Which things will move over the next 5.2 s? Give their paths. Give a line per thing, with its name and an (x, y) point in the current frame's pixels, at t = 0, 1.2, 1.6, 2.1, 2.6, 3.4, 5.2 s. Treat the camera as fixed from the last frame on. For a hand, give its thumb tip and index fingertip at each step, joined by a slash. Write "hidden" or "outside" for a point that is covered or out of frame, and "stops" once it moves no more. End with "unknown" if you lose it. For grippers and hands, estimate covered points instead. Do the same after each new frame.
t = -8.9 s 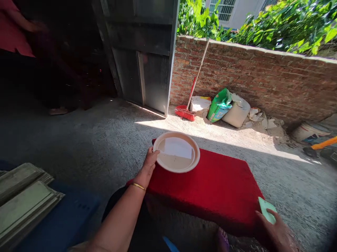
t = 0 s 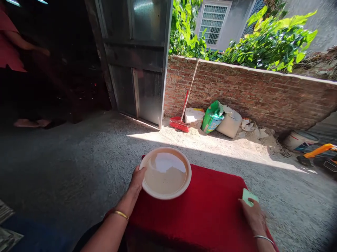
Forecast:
light green scrub brush: (250, 199) (246, 206) (187, 217) (186, 229) (237, 227) outside (197, 220)
right hand: (243, 195)/(242, 196) (237, 202)/(240, 205) (190, 231)/(187, 217) (193, 246)/(189, 232) (221, 237)/(222, 230) outside (195, 232)/(195, 224)

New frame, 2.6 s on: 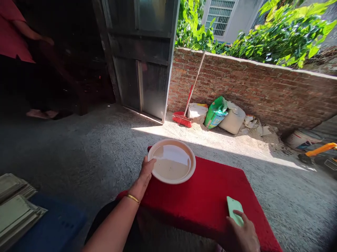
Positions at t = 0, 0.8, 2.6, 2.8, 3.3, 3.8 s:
light green scrub brush: (236, 211) (214, 241) (200, 204) (208, 184) (206, 178) (192, 209)
right hand: (221, 219)/(222, 213) outside/(210, 249) (198, 213)/(198, 207) (202, 186)/(205, 185) (201, 181)/(204, 180) (195, 222)/(194, 212)

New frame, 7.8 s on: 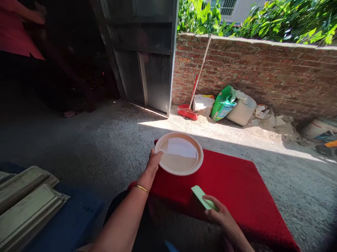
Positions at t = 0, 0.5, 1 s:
light green scrub brush: hidden (206, 202) (253, 207)

